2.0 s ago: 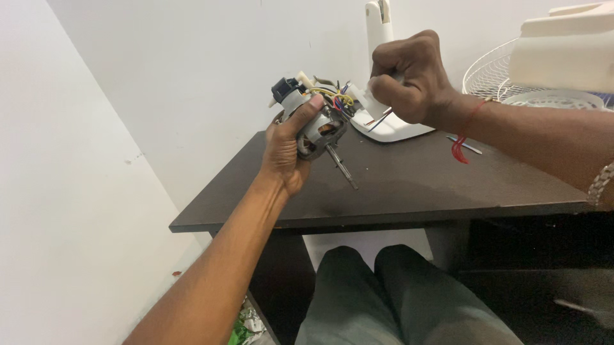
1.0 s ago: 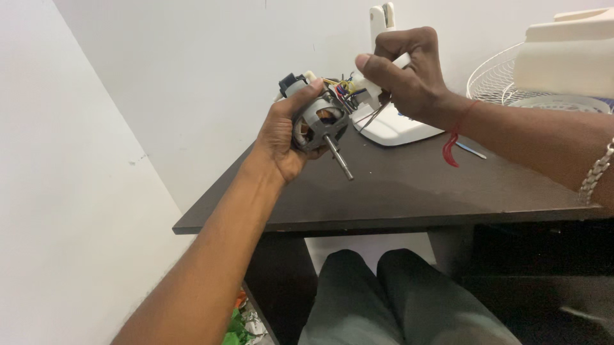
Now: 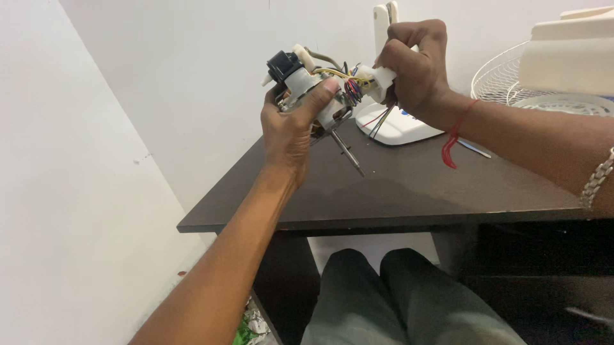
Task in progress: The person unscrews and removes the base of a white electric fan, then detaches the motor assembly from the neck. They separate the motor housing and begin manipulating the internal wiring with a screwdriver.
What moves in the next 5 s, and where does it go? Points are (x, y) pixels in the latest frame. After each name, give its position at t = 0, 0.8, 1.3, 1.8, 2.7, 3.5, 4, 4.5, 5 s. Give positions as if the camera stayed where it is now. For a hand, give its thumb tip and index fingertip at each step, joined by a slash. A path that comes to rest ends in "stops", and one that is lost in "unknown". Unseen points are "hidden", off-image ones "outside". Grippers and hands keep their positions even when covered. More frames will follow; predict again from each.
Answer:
fan motor assembly with white bracket and wires: (315, 98) (316, 124) (314, 118) (306, 101) (304, 87) (320, 144) (328, 157) (326, 155) (330, 130)
left hand: (330, 93)/(304, 81) (313, 83)/(327, 104) (307, 79)/(322, 99) (311, 81)/(315, 91) (339, 101)/(297, 54) (338, 178)/(309, 118) (296, 187)/(299, 140) (316, 108)/(320, 142) (334, 92)/(340, 109)
right hand: (385, 55)/(394, 75) (367, 47)/(364, 92) (362, 29)/(362, 84) (363, 25)/(361, 81) (355, 36)/(355, 90) (370, 93)/(363, 122) (373, 98)/(370, 128) (388, 93)/(371, 115) (385, 48)/(371, 75)

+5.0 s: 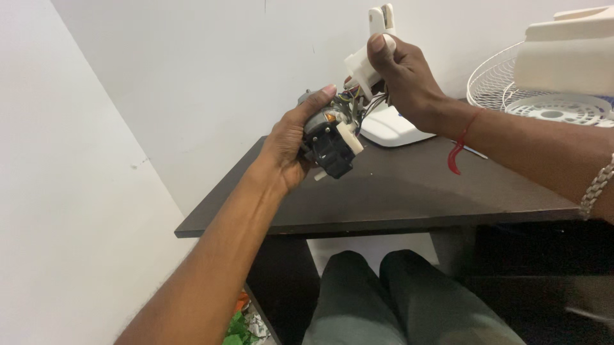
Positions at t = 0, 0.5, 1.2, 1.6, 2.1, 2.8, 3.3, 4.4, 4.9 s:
fan motor assembly with white bracket and wires: (326, 129) (325, 121) (312, 123) (306, 141) (322, 151) (310, 149) (327, 142) (332, 150) (332, 154)
left hand: (329, 91)/(337, 108) (329, 85)/(331, 102) (285, 89)/(323, 100) (283, 122)/(317, 119) (298, 130)/(336, 130) (301, 137)/(336, 132) (300, 126)/(342, 130) (339, 143)/(331, 142) (327, 149)/(319, 148)
right hand: (379, 46)/(367, 74) (387, 27)/(372, 56) (351, 86)/(345, 97) (342, 104)/(358, 97) (338, 120)/(341, 128) (343, 105)/(336, 110) (342, 113)/(340, 120) (347, 115)/(350, 116) (358, 117)/(356, 124)

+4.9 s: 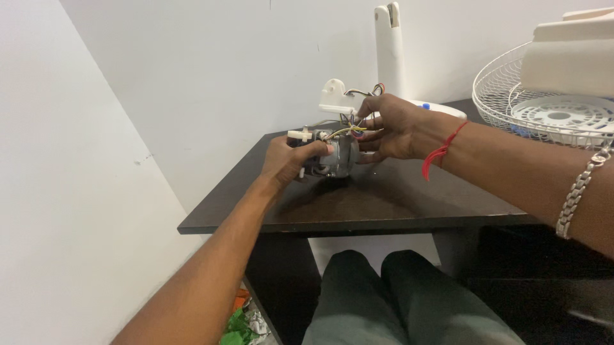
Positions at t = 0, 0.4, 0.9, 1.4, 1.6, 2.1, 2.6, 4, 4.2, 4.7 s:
left hand: (328, 149)/(320, 147) (318, 152)/(315, 148) (311, 153)/(297, 129) (304, 143)/(304, 136) (305, 144)/(305, 138) (305, 143)/(306, 137) (305, 145)/(308, 140) (306, 148)/(304, 144) (307, 146)/(306, 142) (315, 145)/(306, 139)
right hand: (359, 117)/(357, 124) (355, 123)/(354, 132) (352, 115)/(351, 129) (343, 116)/(344, 125) (341, 120)/(345, 128) (339, 124)/(346, 131) (343, 126)/(346, 128) (348, 120)/(348, 122) (346, 117)/(350, 123) (347, 122)/(350, 124)

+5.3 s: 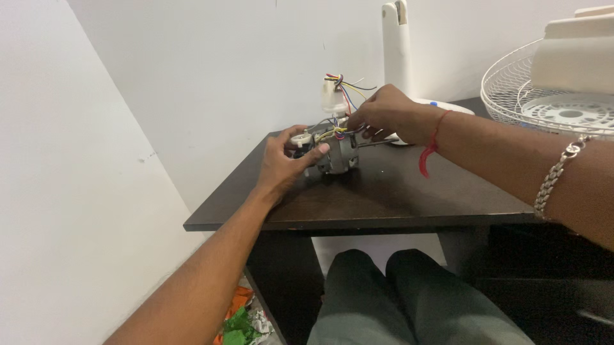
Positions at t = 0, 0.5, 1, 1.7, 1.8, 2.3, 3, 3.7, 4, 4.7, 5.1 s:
fan motor assembly with white bracket and wires: (332, 150) (329, 151) (330, 151) (334, 150) (335, 150) (335, 150) (336, 151) (330, 150) (330, 149) (331, 131) (321, 123)
left hand: (327, 152)/(308, 135) (331, 149)/(303, 135) (337, 151)/(314, 130) (332, 150)/(314, 124) (330, 148)/(316, 127) (331, 145)/(319, 127) (330, 146)/(315, 132) (337, 150)/(308, 141) (337, 151)/(309, 133) (350, 164)/(299, 107) (346, 157)/(299, 107)
right hand: (349, 125)/(355, 127) (353, 106)/(359, 119) (352, 113)/(359, 118) (350, 118)/(351, 121) (350, 116)/(353, 120) (354, 112)/(354, 120) (355, 107)/(354, 117) (345, 117)/(353, 124) (342, 93)/(365, 77) (367, 78)/(363, 91) (359, 83)/(358, 100)

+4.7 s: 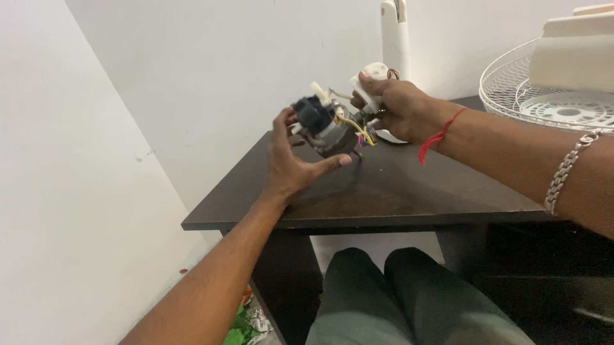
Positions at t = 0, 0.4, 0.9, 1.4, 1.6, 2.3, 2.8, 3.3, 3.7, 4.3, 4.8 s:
fan motor assembly with white bracket and wires: (328, 128) (317, 121) (292, 117) (293, 117) (289, 118) (290, 122) (294, 125) (296, 127) (292, 127) (277, 124) (277, 125)
left hand: (347, 162)/(295, 105) (342, 155)/(295, 104) (320, 140)/(270, 102) (321, 138)/(266, 100) (318, 137)/(264, 103) (317, 142)/(269, 108) (318, 148)/(271, 104) (328, 138)/(280, 103) (322, 135)/(282, 108) (299, 128)/(281, 118) (308, 130)/(269, 115)
right hand: (363, 75)/(360, 89) (356, 80)/(355, 97) (351, 106)/(338, 107) (335, 119)/(331, 101) (336, 112)/(335, 100) (369, 83)/(389, 84) (332, 112)/(333, 115) (337, 113)/(338, 116) (331, 117)/(333, 111) (333, 114)/(339, 98) (437, 117)/(444, 116)

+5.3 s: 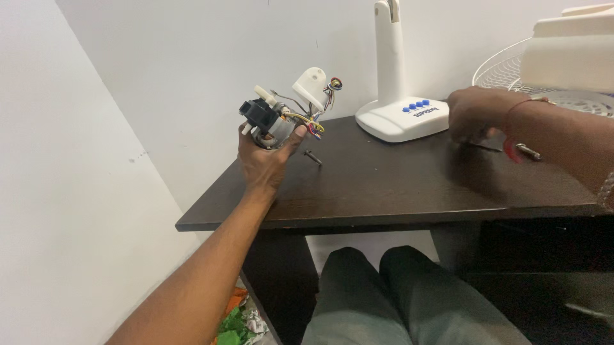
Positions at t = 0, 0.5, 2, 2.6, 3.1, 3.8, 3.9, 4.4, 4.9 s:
fan motor assembly with white bracket and wires: (273, 125) (278, 128) (334, 148) (344, 142) (339, 144) (346, 142) (344, 143) stops
thin blue-silver screwdriver: (482, 147) (386, 113) hidden hidden hidden hidden hidden hidden hidden
left hand: (304, 130)/(268, 118) (310, 137)/(277, 120) (349, 188)/(338, 150) (351, 170)/(322, 121) (353, 157)/(325, 125) (359, 158)/(329, 125) (358, 157)/(330, 125) (364, 168)/(340, 122) (361, 163)/(334, 123)
right hand: (462, 136)/(470, 131) (390, 92)/(383, 102) (349, 116)/(369, 113) (360, 118)/(383, 104) (370, 129)/(392, 108) (411, 148)/(413, 141) (394, 144)/(398, 135) (349, 102)/(338, 93) (357, 144)/(374, 145)

